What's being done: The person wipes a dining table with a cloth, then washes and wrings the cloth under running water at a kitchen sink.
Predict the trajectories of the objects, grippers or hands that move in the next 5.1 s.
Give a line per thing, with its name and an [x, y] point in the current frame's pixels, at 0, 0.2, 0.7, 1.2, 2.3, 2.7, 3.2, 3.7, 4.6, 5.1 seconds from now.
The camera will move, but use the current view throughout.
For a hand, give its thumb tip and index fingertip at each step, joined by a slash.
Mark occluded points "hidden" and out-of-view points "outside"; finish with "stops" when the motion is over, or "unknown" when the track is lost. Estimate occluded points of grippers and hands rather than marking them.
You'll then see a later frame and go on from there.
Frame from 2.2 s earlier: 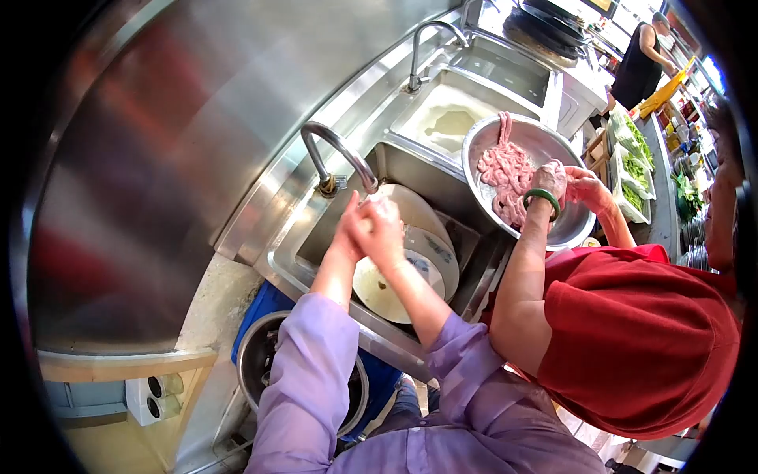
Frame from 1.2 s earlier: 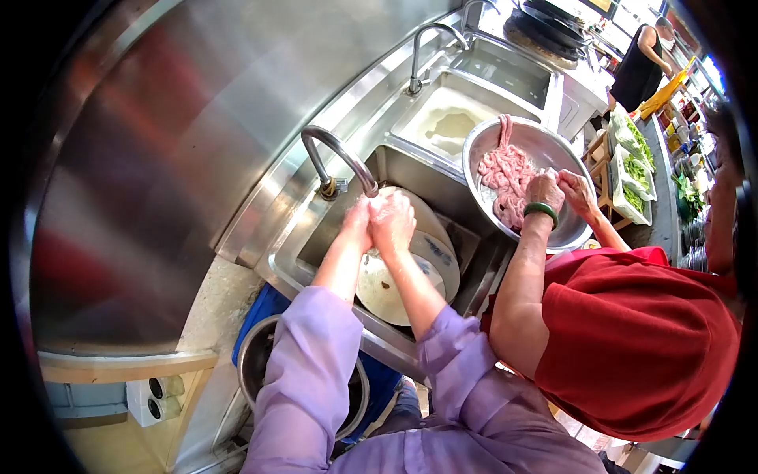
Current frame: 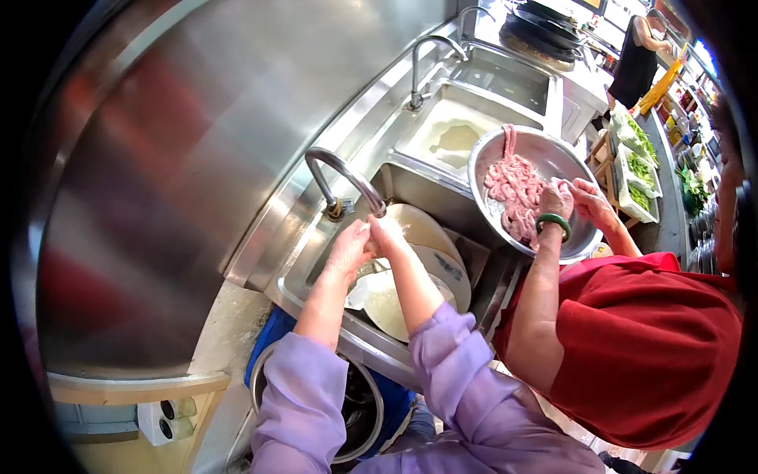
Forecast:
cream dishcloth: [370, 244] [357, 243] [371, 248] [378, 235] [394, 257] [382, 259] [377, 237] [392, 235] [381, 222] [357, 223]
left hand: [367, 227]/[372, 221] [350, 239]/[348, 235] [362, 226]/[391, 229] [361, 229]/[378, 233] [383, 217]/[389, 215] [360, 213]/[367, 209] [368, 232]/[355, 223] [378, 226]/[403, 233] [388, 217]/[386, 207] [358, 228]/[351, 221]
right hand: [368, 212]/[366, 218] [353, 218]/[352, 226] [347, 244]/[361, 252] [360, 241]/[368, 237] [390, 225]/[388, 212] [370, 216]/[378, 206] [396, 211]/[400, 214] [396, 235]/[390, 221] [382, 192]/[380, 201] [354, 221]/[361, 211]

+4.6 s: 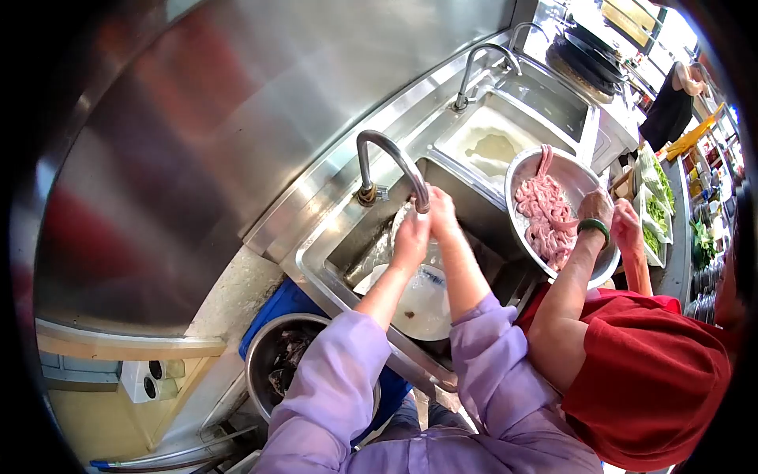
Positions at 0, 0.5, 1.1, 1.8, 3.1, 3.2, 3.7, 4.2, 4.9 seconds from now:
cream dishcloth: [417, 216] [392, 212] [361, 248] [410, 270] [398, 302] [399, 305] [428, 396] [554, 468] outside
left hand: [428, 212]/[427, 201] [396, 217]/[389, 208] [363, 242]/[364, 234] [406, 224]/[406, 251] [395, 267]/[394, 285] [391, 272]/[394, 289] [441, 389]/[436, 376] [558, 472]/[568, 457] outside
right hand: [422, 186]/[416, 194] [388, 209]/[395, 200] [384, 180]/[393, 182] [403, 279]/[388, 277] [394, 311]/[404, 305] [400, 314]/[408, 310] [416, 416]/[429, 391] [564, 466]/[557, 455] outside

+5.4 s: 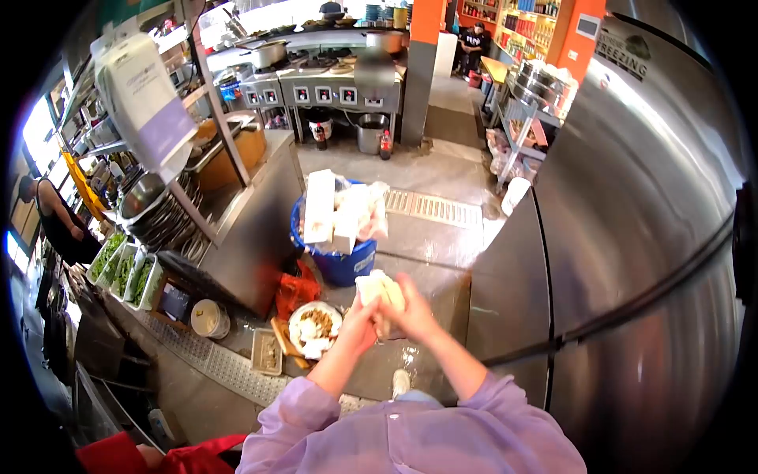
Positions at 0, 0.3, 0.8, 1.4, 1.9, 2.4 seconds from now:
cream dishcloth: [380, 293] [408, 243] [426, 160] [438, 116] [455, 88] [415, 80]
left hand: [374, 296]/[375, 283] [379, 228]/[368, 219] [402, 140]/[402, 133] [423, 114]/[420, 117] [441, 86]/[448, 87] [410, 75]/[411, 78]
right hand: [383, 303]/[398, 275] [442, 224]/[437, 230] [459, 172]/[457, 170] [454, 109]/[457, 114] [434, 71]/[432, 73] [418, 79]/[417, 82]

